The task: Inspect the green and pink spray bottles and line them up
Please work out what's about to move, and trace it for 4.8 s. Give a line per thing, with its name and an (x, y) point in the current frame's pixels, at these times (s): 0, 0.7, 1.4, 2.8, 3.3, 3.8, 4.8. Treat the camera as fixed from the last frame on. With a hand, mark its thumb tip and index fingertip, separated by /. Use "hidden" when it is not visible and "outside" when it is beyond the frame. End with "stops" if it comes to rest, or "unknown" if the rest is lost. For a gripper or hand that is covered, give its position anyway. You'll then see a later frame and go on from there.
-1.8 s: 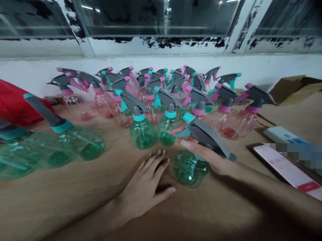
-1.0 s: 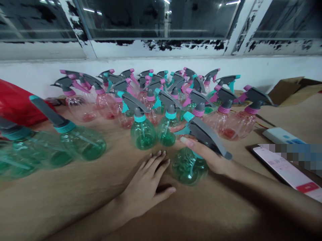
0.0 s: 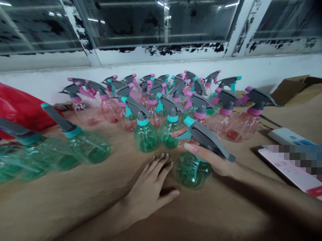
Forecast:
right hand: (185, 148)/(175, 132) (185, 147)/(175, 134) (186, 147)/(175, 136) (185, 150)/(174, 138) (188, 148)/(181, 150) (188, 149)/(177, 136) (187, 149)/(179, 137)

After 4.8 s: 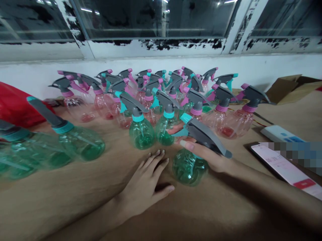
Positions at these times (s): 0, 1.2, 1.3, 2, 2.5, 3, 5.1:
green spray bottle with grey and teal trigger: (193, 157) (193, 158) (194, 159) (166, 162) (116, 154) (105, 136) (105, 136)
green spray bottle with grey and teal trigger: (140, 127) (140, 127) (140, 127) (140, 127) (140, 127) (140, 127) (131, 131)
left hand: (173, 188)/(169, 160) (173, 190)/(168, 161) (173, 189)/(168, 161) (173, 207)/(155, 158) (121, 173)/(105, 155) (116, 148)/(89, 125) (133, 153)/(127, 151)
right hand: (182, 145)/(174, 133) (182, 144)/(178, 144) (182, 143)/(183, 148) (145, 163)/(144, 140) (103, 186)/(113, 142) (152, 179)/(156, 168) (134, 141)/(131, 134)

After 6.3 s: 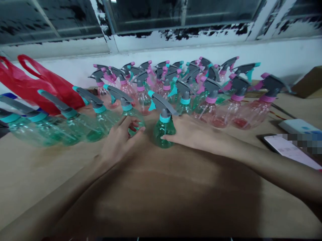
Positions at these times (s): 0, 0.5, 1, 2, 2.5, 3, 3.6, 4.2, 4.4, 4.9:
green spray bottle with grey and teal trigger: (165, 127) (185, 137) (190, 133) (205, 120) (204, 118) (202, 118) (200, 119) stops
left hand: (143, 127)/(141, 124) (184, 156)/(173, 127) (191, 153)/(182, 127) (192, 163)/(186, 129) (188, 158)/(185, 138) (183, 155)/(180, 139) (179, 152)/(178, 139) (179, 152)/(177, 138) (179, 151)/(177, 137) (178, 150)/(174, 135)
right hand: (164, 137)/(169, 126) (185, 149)/(192, 149) (183, 140)/(178, 118) (189, 117)/(187, 115) (189, 117)/(187, 114) (189, 118)/(186, 112) (189, 119)/(183, 110) (190, 117)/(185, 117) (189, 117)/(185, 112) (189, 117)/(185, 111)

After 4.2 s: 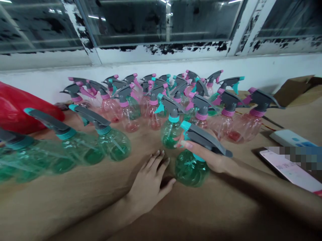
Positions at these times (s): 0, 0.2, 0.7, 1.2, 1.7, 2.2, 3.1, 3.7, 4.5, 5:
right hand: (181, 145)/(176, 143) (180, 145)/(175, 137) (180, 145)/(175, 135) (181, 146)/(175, 136) (180, 145)/(173, 135) (180, 146)/(170, 131) (181, 145)/(170, 130) (182, 148)/(177, 138) stops

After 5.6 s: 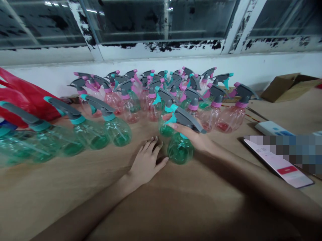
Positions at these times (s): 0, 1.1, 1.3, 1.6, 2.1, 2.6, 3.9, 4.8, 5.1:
right hand: (172, 126)/(167, 120) (174, 126)/(171, 127) (172, 128)/(168, 124) (173, 129)/(169, 124) (171, 130)/(168, 124) (172, 130)/(168, 122) (171, 136)/(167, 128) (178, 124)/(176, 126) (176, 127)/(172, 121)

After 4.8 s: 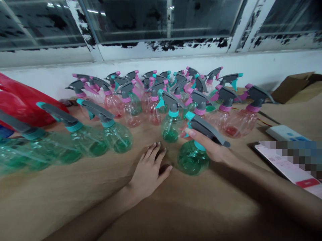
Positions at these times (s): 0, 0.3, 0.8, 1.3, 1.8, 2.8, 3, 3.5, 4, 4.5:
green spray bottle with grey and teal trigger: (195, 150) (194, 149) (193, 150) (193, 149) (193, 149) (193, 153) (191, 154) (153, 158) (146, 140) (142, 129)
left hand: (170, 167)/(166, 150) (170, 166)/(166, 150) (170, 167)/(166, 151) (170, 166)/(166, 151) (170, 166)/(167, 151) (170, 168)/(168, 149) (175, 175)/(171, 149) (160, 171)/(151, 147) (151, 153)/(137, 133) (144, 171)/(145, 153)
right hand: (186, 132)/(183, 134) (184, 136)/(178, 128) (184, 136)/(179, 129) (183, 136)/(179, 130) (183, 137)/(178, 130) (182, 139)/(176, 131) (181, 140)/(177, 134) (137, 144)/(150, 145) (138, 142)/(147, 128) (138, 127)/(143, 118)

